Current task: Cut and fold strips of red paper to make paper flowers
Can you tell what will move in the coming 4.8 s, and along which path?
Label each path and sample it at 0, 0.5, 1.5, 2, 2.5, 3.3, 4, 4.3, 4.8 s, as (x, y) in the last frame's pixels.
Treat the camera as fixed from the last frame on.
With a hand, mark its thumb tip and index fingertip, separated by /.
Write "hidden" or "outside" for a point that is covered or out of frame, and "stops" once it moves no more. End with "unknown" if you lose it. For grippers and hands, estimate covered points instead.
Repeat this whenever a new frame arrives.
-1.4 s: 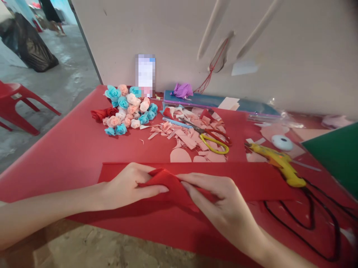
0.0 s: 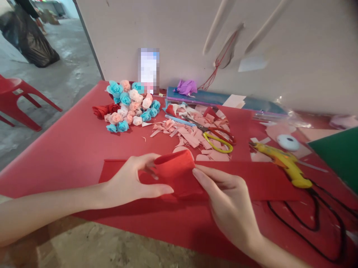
small folded red paper: (176, 170) (179, 171) (179, 173) (175, 176) (169, 222) (182, 203) (171, 220) (195, 186) (173, 218)
left hand: (172, 186)/(173, 165) (169, 170)/(163, 181) (166, 173)/(173, 166) (165, 166)/(161, 174) (173, 198)/(160, 205) (171, 182)/(176, 191) (174, 204)/(182, 215) (166, 202)/(169, 216) (174, 205)/(147, 202)
right hand: (192, 170)/(182, 166) (189, 166)/(180, 172) (190, 167)/(180, 171) (185, 170)/(179, 177) (169, 188)/(173, 202) (183, 170)/(181, 184) (171, 189)/(178, 209) (197, 160)/(196, 173) (165, 192)/(169, 200)

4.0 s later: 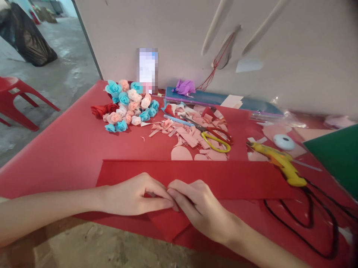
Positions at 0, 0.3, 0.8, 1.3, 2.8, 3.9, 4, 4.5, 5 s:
small folded red paper: (169, 220) (193, 185) (170, 218) (167, 219) (191, 127) stops
long red paper strip: (193, 173) (193, 173) (193, 173) (193, 173) (186, 179) (157, 186) (153, 183) (135, 179) (126, 176)
left hand: (172, 203)/(180, 214) (164, 201)/(167, 215) (172, 204)/(145, 202) (173, 205)/(148, 203) (138, 192)/(157, 187) (116, 159)/(117, 159) (128, 163)/(126, 163) (149, 160)/(156, 157) (140, 158)/(147, 160)
right hand: (170, 188)/(176, 208) (195, 159)/(194, 172) (164, 192)/(168, 199) (170, 184)/(173, 202) (244, 201)/(218, 180) (218, 180)/(205, 181) (206, 177)/(197, 180) (211, 134)/(208, 127) (208, 137)/(205, 124)

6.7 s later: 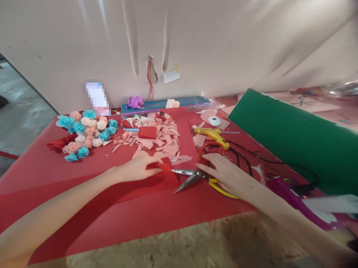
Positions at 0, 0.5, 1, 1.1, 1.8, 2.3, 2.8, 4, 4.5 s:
long red paper strip: (98, 199) (108, 194) (106, 195) (106, 195) (104, 199) (102, 203) (102, 202) (101, 202) (103, 206)
scissors with yellow and red handles: (199, 174) (193, 180) (195, 180) (195, 181) (191, 182) (190, 185) (187, 186) (171, 190) (170, 192)
left hand: (161, 169)/(161, 170) (161, 161)/(161, 161) (161, 161)/(162, 160) (161, 161)/(162, 160) (161, 161)/(163, 160) stops
right hand: (216, 172)/(198, 166) (206, 175)/(188, 167) (206, 173)/(192, 170) (207, 174)/(194, 171) (202, 177)/(190, 173) (201, 181)/(190, 173) (198, 179)/(189, 178) (181, 185)/(178, 184) (180, 185)/(177, 185)

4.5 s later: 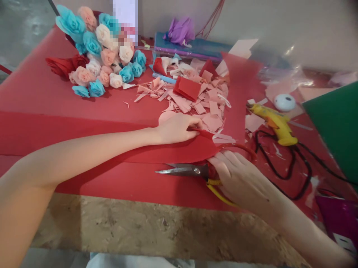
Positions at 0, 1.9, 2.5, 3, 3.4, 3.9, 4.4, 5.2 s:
long red paper strip: (115, 158) (122, 150) (121, 151) (124, 152) (123, 152) (127, 152) stops
scissors with yellow and red handles: (200, 170) (221, 174) (197, 167) (198, 167) (198, 166) (202, 164) (205, 166) (197, 166)
left hand: (193, 132)/(199, 133) (150, 141)/(160, 138) (151, 140)/(160, 137) stops
right hand: (215, 167)/(208, 165) (237, 174)/(224, 167) (208, 167)/(198, 155) (212, 167)/(202, 155) (212, 163)/(201, 155) (213, 158)/(203, 154) (216, 162)/(208, 158) (210, 159)/(198, 151)

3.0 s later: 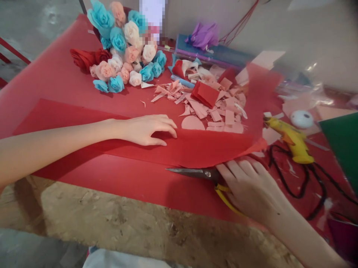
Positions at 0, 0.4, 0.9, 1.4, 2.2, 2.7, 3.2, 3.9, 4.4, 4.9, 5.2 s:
long red paper strip: (137, 150) (137, 150) (140, 151) (143, 150) (142, 151) (142, 151) (142, 151) (143, 151) (144, 151) (144, 151) (157, 152)
scissors with yellow and red handles: (210, 174) (209, 173) (214, 172) (216, 174) (209, 173) (206, 176) (200, 174) (189, 173) (180, 170) (197, 172) (212, 179)
left hand: (166, 142)/(175, 139) (167, 142)/(175, 137) (166, 142)/(175, 137) (167, 142)/(176, 137) (167, 143)/(176, 138) (167, 142)/(176, 137) (167, 142)/(176, 137) (167, 143)/(176, 137) (167, 144)/(175, 137) (163, 145)/(171, 142) (155, 152)/(165, 143)
right hand: (225, 176)/(214, 162) (225, 172)/(214, 163) (228, 168)/(216, 162) (231, 171)/(220, 167) (225, 168)/(212, 158) (216, 175)/(209, 160) (218, 171)/(202, 163) (209, 173)/(196, 162) (197, 168)/(185, 161) (212, 171)/(199, 164) (230, 179)/(214, 167)

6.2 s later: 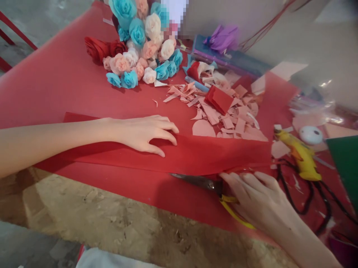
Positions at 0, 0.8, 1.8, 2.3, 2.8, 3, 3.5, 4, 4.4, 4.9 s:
long red paper strip: (168, 155) (168, 154) (167, 151) (170, 153) (171, 153) (171, 152) (171, 152) (171, 152) (182, 153) (190, 156)
scissors with yellow and red handles: (213, 185) (206, 186) (186, 181) (185, 185) (191, 188) (196, 188) (172, 179) (169, 180) (187, 181) (200, 189)
right hand: (232, 186)/(218, 175) (224, 185)/(211, 174) (201, 180)/(194, 168) (199, 185)/(191, 171) (207, 188)/(196, 174) (213, 191)/(205, 174) (189, 180)/(179, 167) (188, 179)/(171, 163) (203, 179)/(187, 165) (213, 190)/(201, 166)

